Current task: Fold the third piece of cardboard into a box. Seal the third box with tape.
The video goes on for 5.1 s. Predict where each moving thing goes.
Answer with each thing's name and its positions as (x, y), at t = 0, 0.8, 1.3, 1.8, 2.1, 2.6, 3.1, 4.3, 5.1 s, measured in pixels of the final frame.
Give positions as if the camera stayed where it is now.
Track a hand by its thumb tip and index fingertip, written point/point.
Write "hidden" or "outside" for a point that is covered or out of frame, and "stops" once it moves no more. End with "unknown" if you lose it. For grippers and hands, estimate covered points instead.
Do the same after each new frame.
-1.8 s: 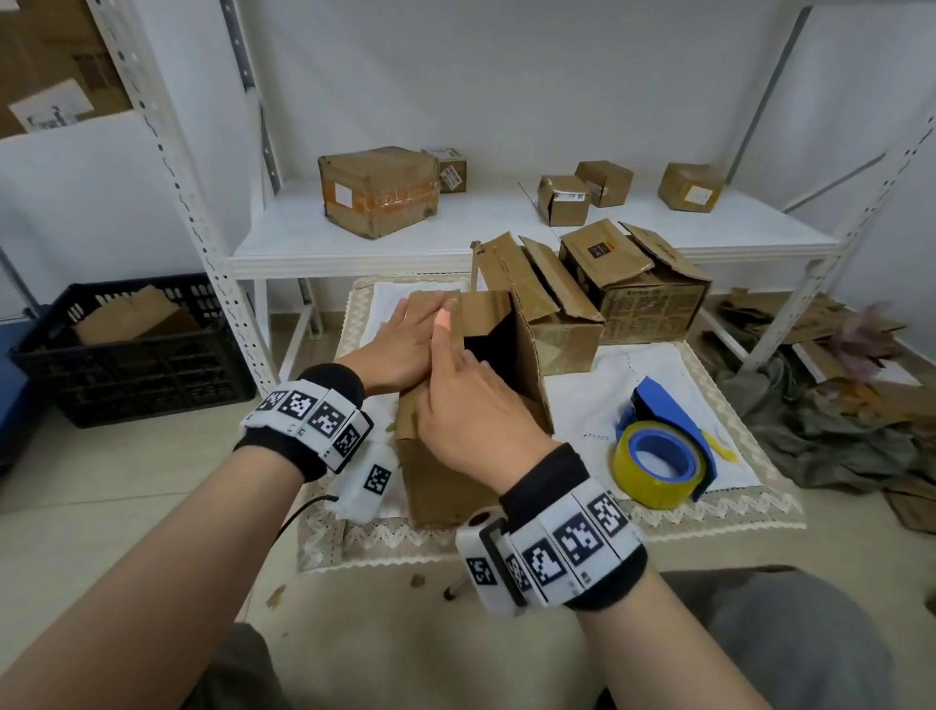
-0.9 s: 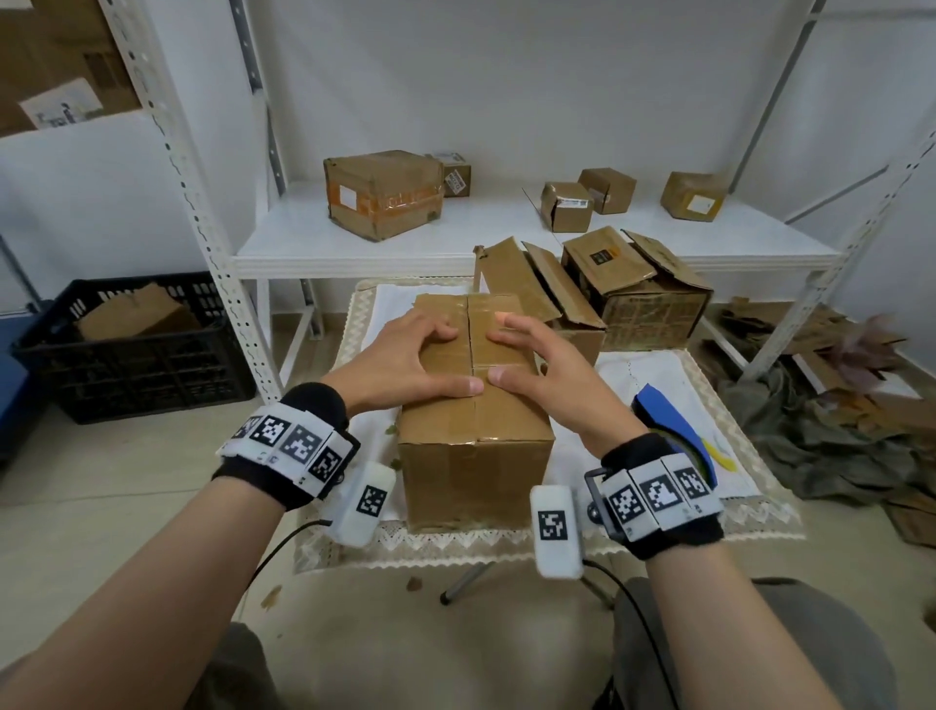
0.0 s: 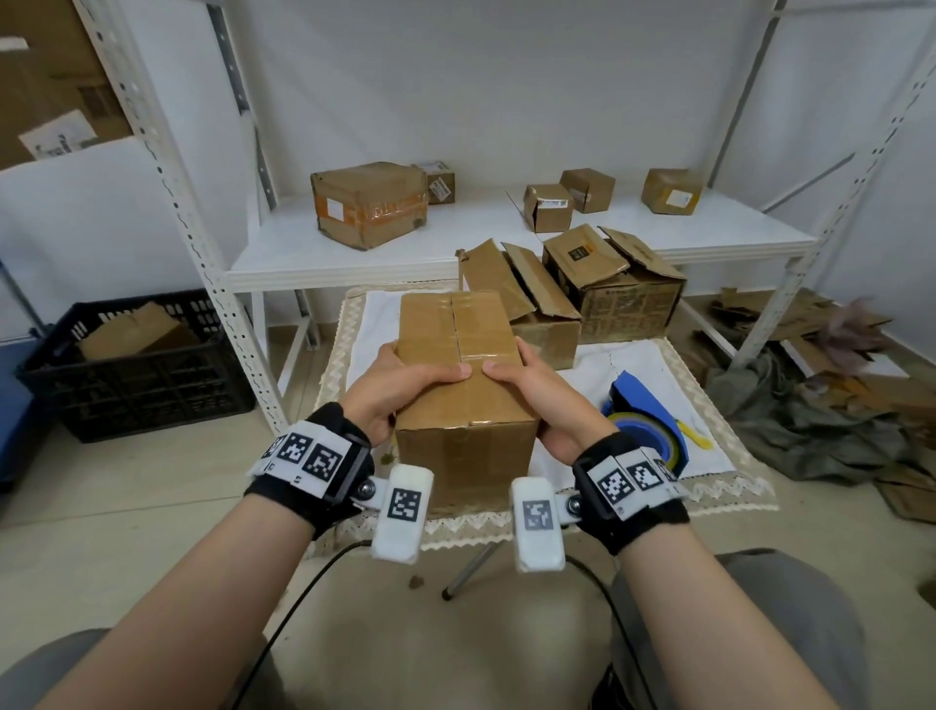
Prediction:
blue tape dispenser with yellow roll: (646, 419) (629, 434) (596, 303) (542, 294) (546, 286) (566, 267) (571, 281) (621, 422) (777, 467)
strip of clear tape: hidden hidden hidden hidden hidden hidden hidden (550, 284) (507, 239)
left hand: (477, 368)/(423, 352) (471, 373)/(415, 353) (471, 362)/(400, 308) (436, 250)/(464, 291) (470, 281)/(469, 291) (465, 284)/(468, 283) (465, 269)/(465, 275) (521, 165)/(504, 150) (490, 112)/(448, 95)
right hand: (480, 356)/(494, 335) (652, 432)/(655, 409) (607, 326)/(628, 270) (570, 319)/(555, 250) (572, 310)/(561, 244) (591, 298)/(586, 219) (569, 312)/(575, 238) (592, 379)/(614, 408) (599, 333)/(534, 326)

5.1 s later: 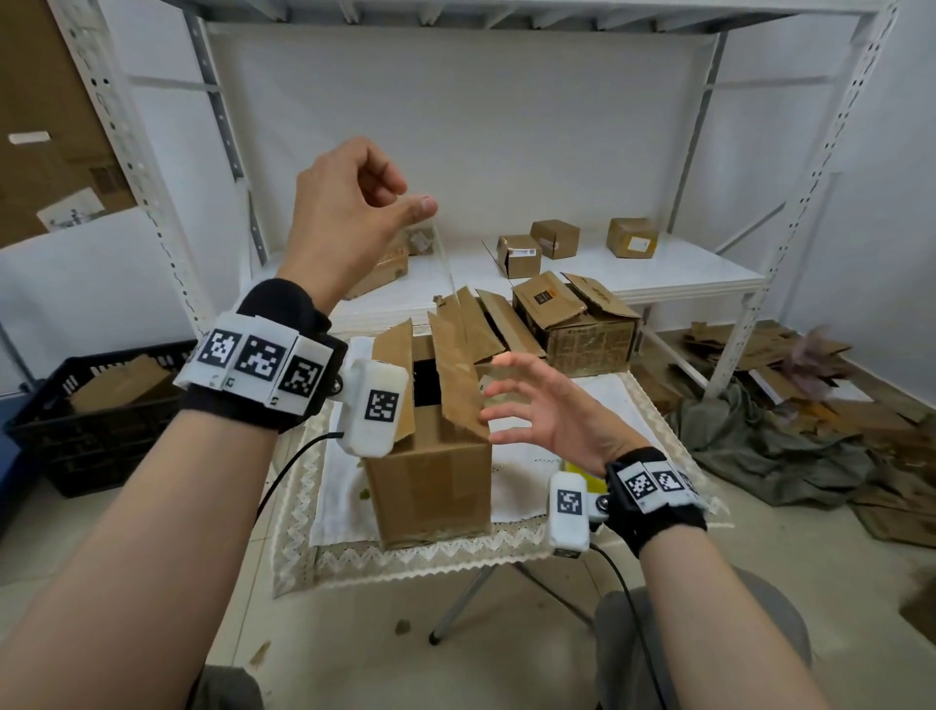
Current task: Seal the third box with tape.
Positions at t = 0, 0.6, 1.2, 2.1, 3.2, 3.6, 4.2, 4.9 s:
strip of clear tape: (456, 293) (461, 279) (452, 271) (459, 278) (429, 242) (366, 273) (373, 289) (385, 288)
left hand: (436, 197)/(402, 184) (453, 148)/(415, 137) (417, 144)/(376, 136) (388, 179)/(348, 179) (340, 239)/(332, 240) (310, 233)/(304, 242) (331, 248)/(324, 264) (338, 243)/(342, 261)
right hand: (534, 368)/(490, 364) (476, 414)/(466, 376) (509, 369)/(516, 350) (565, 344)/(563, 326) (504, 266)/(525, 243) (425, 299)/(430, 274) (418, 320)/(422, 293) (423, 326)/(424, 293)

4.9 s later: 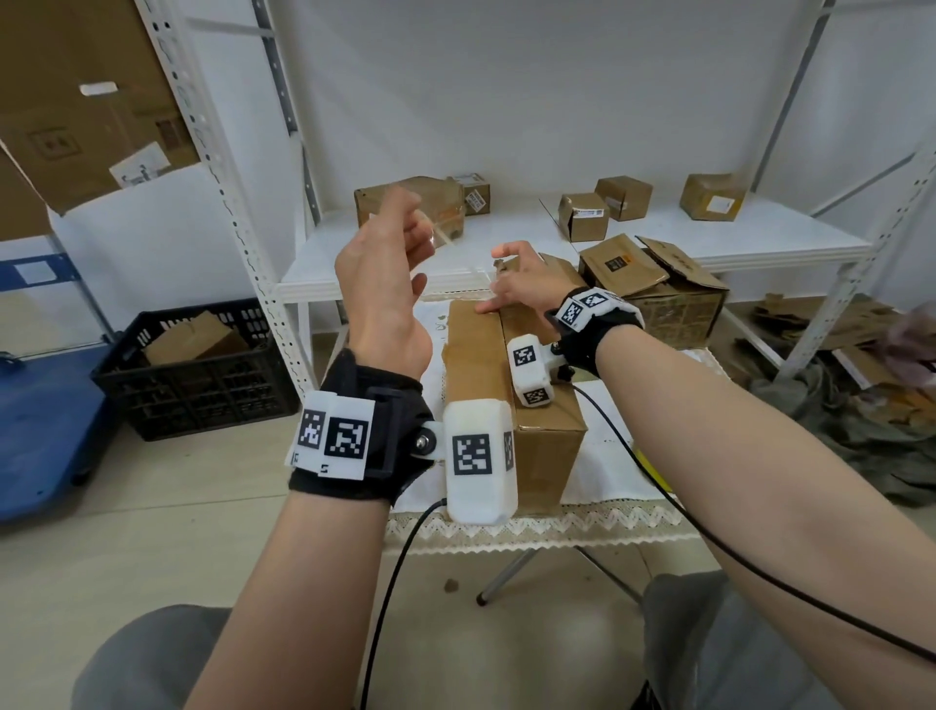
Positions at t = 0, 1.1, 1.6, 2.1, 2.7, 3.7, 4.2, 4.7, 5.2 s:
strip of clear tape: (461, 252) (485, 336) (500, 359) (501, 364) (498, 366) (497, 358) (497, 359) (494, 363) (493, 368)
left hand: (423, 200)/(427, 221) (494, 387)/(488, 391) (512, 428)/(496, 430) (516, 441)/(496, 443) (505, 436)/(474, 468) (517, 440)/(509, 383) (511, 408)/(508, 363) (499, 392)/(502, 325) (492, 396)/(497, 320)
right hand: (492, 294)/(493, 257) (489, 285)/(487, 264) (488, 284)/(486, 263) (491, 291)/(490, 265) (489, 292)/(487, 267) (486, 294)/(489, 266) (478, 296)/(491, 268) (491, 298)/(490, 271) (483, 310)/(488, 279)

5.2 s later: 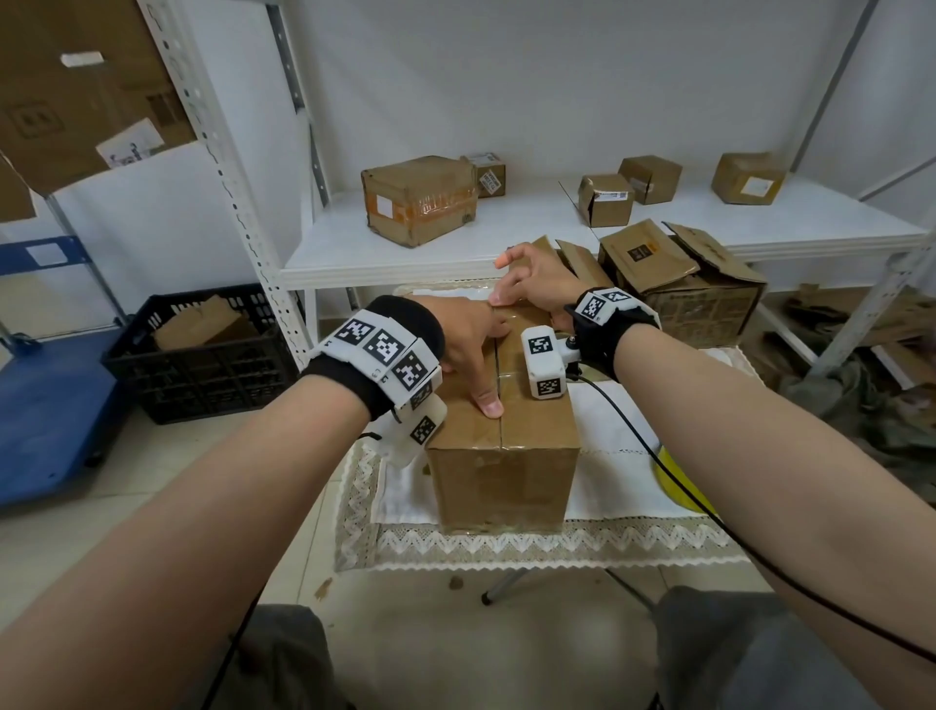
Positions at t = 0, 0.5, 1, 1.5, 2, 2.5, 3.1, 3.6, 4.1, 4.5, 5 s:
brown cardboard box: (503, 417) (502, 419) (502, 416) (502, 420) (503, 422) (502, 417) (502, 362) (514, 425) (517, 425) (514, 429) (514, 402)
left hand: (498, 403)/(506, 316) (496, 401)/(504, 316) (503, 382)/(508, 298) (504, 384)/(503, 307) (509, 357)/(500, 296) (493, 356)/(470, 382) (472, 367)/(427, 215) (521, 410)/(523, 348) (528, 392)/(514, 359) (518, 389)/(505, 381) (522, 383)/(499, 369)
right hand: (492, 304)/(498, 270) (495, 296)/(491, 279) (495, 299)/(497, 284) (505, 307)/(507, 290) (518, 314)/(512, 289) (529, 341)/(529, 369) (539, 311)/(561, 255) (553, 344)/(529, 297) (523, 381)/(537, 369) (528, 378)/(544, 338) (495, 500)/(590, 401)

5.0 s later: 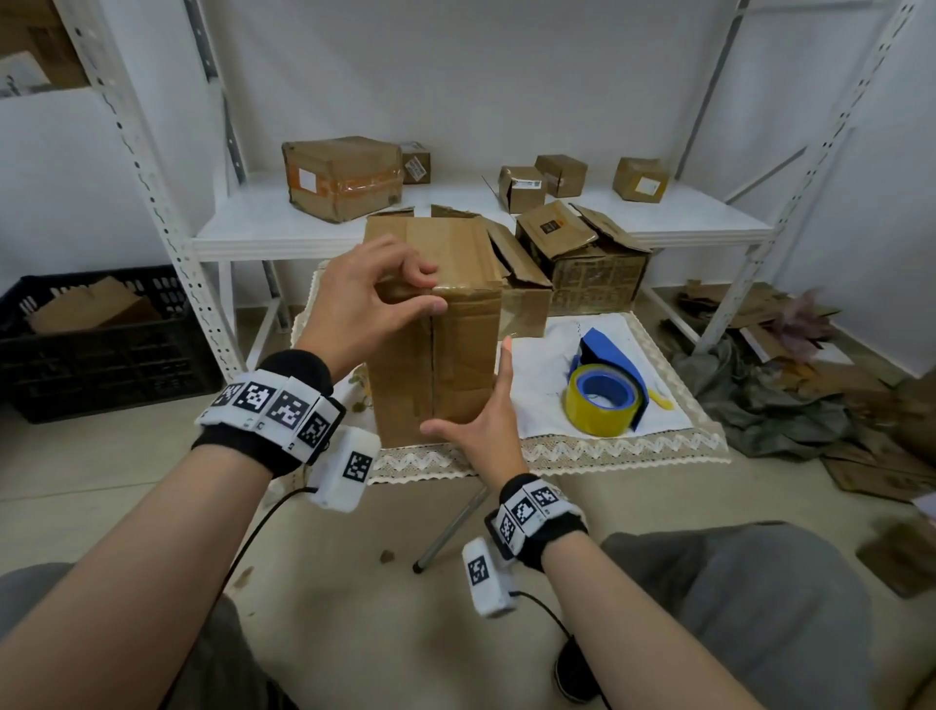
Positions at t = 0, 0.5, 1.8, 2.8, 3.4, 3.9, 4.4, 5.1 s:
blue tape dispenser with yellow roll: (604, 386) (604, 386) (574, 342) (547, 352) (510, 386) (530, 400) (549, 405) (578, 424)
left hand: (441, 305)/(420, 293) (439, 301)/(421, 296) (486, 267)/(472, 289) (468, 310)/(462, 308) (458, 317)/(458, 321) (465, 335)/(457, 341) (438, 319)/(428, 318) (497, 255)/(484, 245)
right hand: (421, 431)/(505, 339) (440, 438)/(488, 350) (598, 347)/(624, 327) (565, 362)/(577, 290) (499, 404)/(524, 306) (524, 419)/(551, 326) (551, 427)/(568, 342) (552, 432)/(586, 371)

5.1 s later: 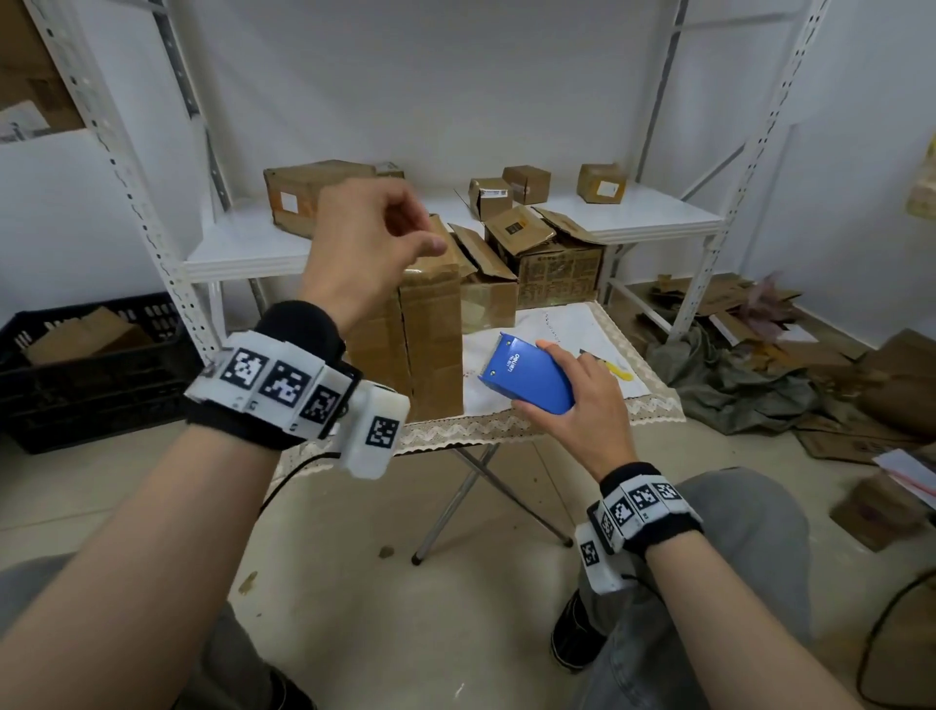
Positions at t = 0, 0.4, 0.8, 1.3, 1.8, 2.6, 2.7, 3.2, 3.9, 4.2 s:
blue tape dispenser with yellow roll: (526, 375) (555, 357) (560, 364) (520, 344) stops
strip of clear tape: (462, 296) (489, 271) (468, 284) (455, 270) (437, 255) (404, 275) (405, 277) (402, 275) (397, 265) (395, 264)
left hand: (449, 239)/(437, 231) (479, 202)/(469, 195) (468, 212)/(442, 191) (443, 186)/(408, 174) (357, 229)/(343, 204) (341, 283)/(307, 259) (343, 285)/(308, 263) (347, 283)/(310, 260) (384, 267)/(313, 255) (379, 269)/(309, 253)
right hand: (517, 398)/(544, 344) (532, 344)/(563, 330) (555, 357)/(589, 340) (496, 324)/(481, 304) (508, 281)/(526, 249) (470, 279)/(495, 218) (471, 283)/(495, 222) (465, 276)/(493, 214) (422, 262)/(485, 184) (418, 262)/(475, 183)

